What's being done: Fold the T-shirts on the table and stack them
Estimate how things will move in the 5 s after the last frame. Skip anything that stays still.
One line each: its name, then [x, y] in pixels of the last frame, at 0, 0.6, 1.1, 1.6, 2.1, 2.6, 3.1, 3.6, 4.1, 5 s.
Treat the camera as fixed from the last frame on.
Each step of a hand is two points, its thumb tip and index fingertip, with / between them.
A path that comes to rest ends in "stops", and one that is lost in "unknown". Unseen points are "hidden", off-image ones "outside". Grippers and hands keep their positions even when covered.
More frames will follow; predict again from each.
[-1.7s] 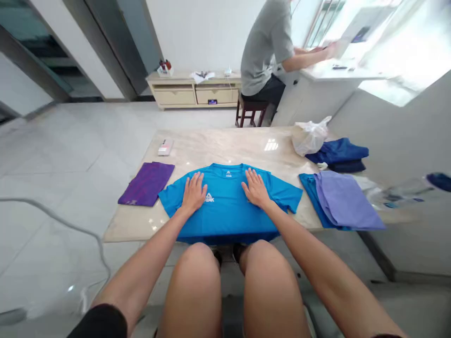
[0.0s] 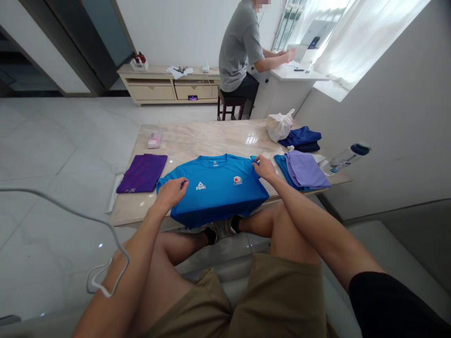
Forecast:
left hand: [188, 183]/[188, 183] [164, 193]/[152, 191] [172, 186]/[166, 189] [198, 180]/[194, 170] [202, 196]/[204, 188] [217, 201]/[216, 190] [222, 195]/[222, 183] [211, 194]/[210, 184] [202, 185]/[199, 174] [206, 176]/[204, 166]
right hand: [252, 164]/[254, 162] [248, 170]/[247, 172] [250, 167]/[248, 171] [249, 173]/[247, 177] [246, 173]/[244, 178] [240, 175]/[239, 179] [240, 176]/[238, 178] [241, 177]/[237, 177] [240, 179]/[235, 171] [230, 173]/[231, 164]

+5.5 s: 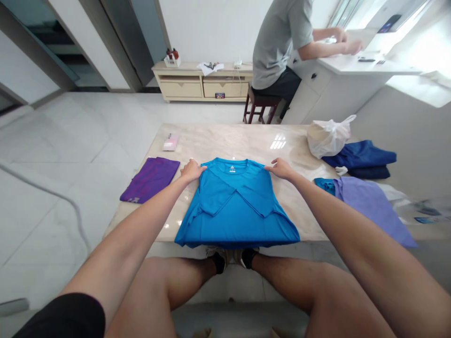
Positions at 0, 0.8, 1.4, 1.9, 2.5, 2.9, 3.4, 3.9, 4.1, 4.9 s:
bright blue T-shirt with white logo: [235, 203] [236, 204] [237, 173] [237, 183] [236, 193] stops
left hand: [206, 167]/[200, 166] [212, 166]/[209, 163] [196, 137]/[196, 134] [198, 209]/[199, 200] [188, 208]/[186, 210] [214, 209]/[219, 200] [222, 210]/[225, 205] [212, 208]/[215, 205] [212, 208]/[215, 206] [209, 205]/[213, 206]
right hand: [264, 166]/[270, 163] [259, 167]/[260, 165] [282, 135]/[283, 132] [281, 194]/[279, 188] [279, 203]/[281, 202] [255, 212]/[249, 201] [257, 208]/[253, 205] [261, 206]/[257, 204] [257, 206]/[255, 202] [260, 203]/[257, 204]

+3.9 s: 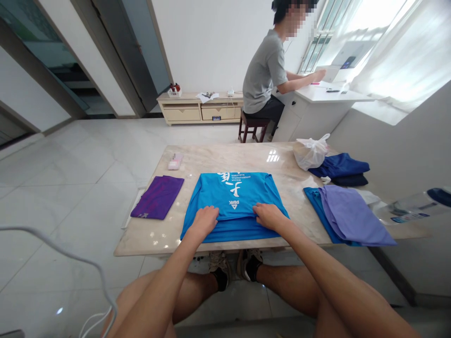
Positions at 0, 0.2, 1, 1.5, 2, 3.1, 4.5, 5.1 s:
bright blue T-shirt with white logo: [236, 206] [235, 206] [234, 205] [234, 206] [234, 206] [236, 206] [239, 208] [248, 218]
left hand: [215, 220]/[217, 218] [215, 220]/[217, 219] [212, 218]/[215, 219] [220, 223]/[222, 226] [220, 225]/[221, 227] [217, 227]/[218, 225] [279, 220]/[277, 218] [282, 220]/[280, 216]
right hand: [258, 216]/[255, 215] [254, 216]/[253, 214] [257, 213]/[254, 215] [259, 220]/[261, 216] [258, 222]/[259, 217] [270, 209]/[271, 209] [289, 209]/[291, 217] [282, 198]/[287, 200]

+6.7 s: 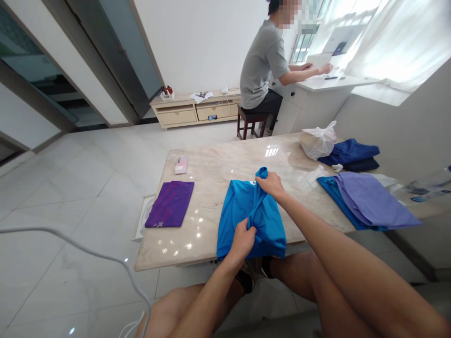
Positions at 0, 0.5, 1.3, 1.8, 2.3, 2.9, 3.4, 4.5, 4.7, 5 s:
bright blue T-shirt with white logo: [252, 216] [249, 216] [248, 217] [246, 219] [248, 218] [241, 221] [227, 193] [230, 221] stops
left hand: [254, 228]/[259, 226] [244, 225]/[248, 228] [225, 225]/[223, 227] [216, 228]/[211, 231] [236, 215]/[233, 221] [232, 217]/[228, 220] [203, 197]/[201, 196] [213, 211]/[216, 209] [232, 224]/[233, 209] [237, 227]/[233, 206]
right hand: [257, 179]/[259, 183] [255, 181]/[255, 184] [262, 188]/[263, 188] [262, 211]/[271, 212] [253, 209]/[264, 205] [253, 222]/[258, 217] [258, 181]/[259, 182] [252, 205]/[259, 208] [247, 207]/[255, 211] [248, 210]/[254, 211]

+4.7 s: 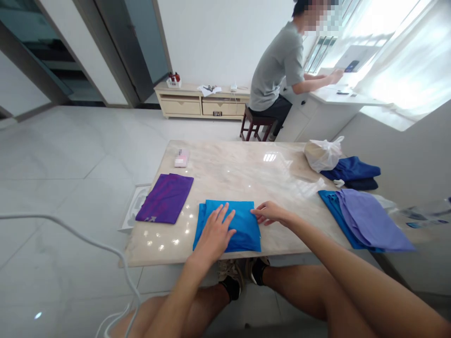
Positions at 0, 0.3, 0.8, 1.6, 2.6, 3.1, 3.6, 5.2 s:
left hand: [231, 227]/[234, 212] [235, 231]/[234, 209] [225, 216]/[227, 209] [220, 215]/[223, 216] [220, 217]/[221, 209] [220, 217]/[222, 213] [220, 221]/[223, 218] [263, 216]/[260, 212]
right hand: [248, 212]/[255, 216] [248, 215]/[253, 216] [242, 206]/[235, 195] [250, 205]/[247, 196] [249, 213]/[251, 209] [247, 202]/[248, 200] [241, 212]/[251, 215] unknown

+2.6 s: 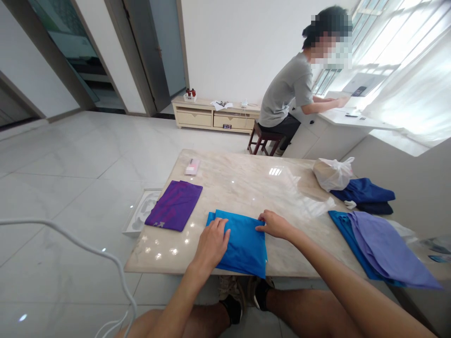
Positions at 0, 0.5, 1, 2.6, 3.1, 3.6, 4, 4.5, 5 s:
bright blue T-shirt with white logo: [239, 242] [239, 236] [238, 236] hidden outside [427, 262] stops
dark purple T-shirt: [175, 206] [175, 206] [175, 206] [175, 206] [175, 206] [175, 206] [175, 206] [181, 203] [227, 214]
left hand: [227, 229]/[229, 221] [227, 229]/[229, 226] [227, 234]/[230, 230] [273, 232]/[269, 228] [285, 232]/[278, 228] [273, 226]/[268, 223] [247, 228]/[246, 225] [192, 226]/[189, 213] [242, 255]/[241, 235]
right hand: [256, 228]/[258, 224] [255, 216]/[256, 214] [248, 226]/[258, 230] unknown

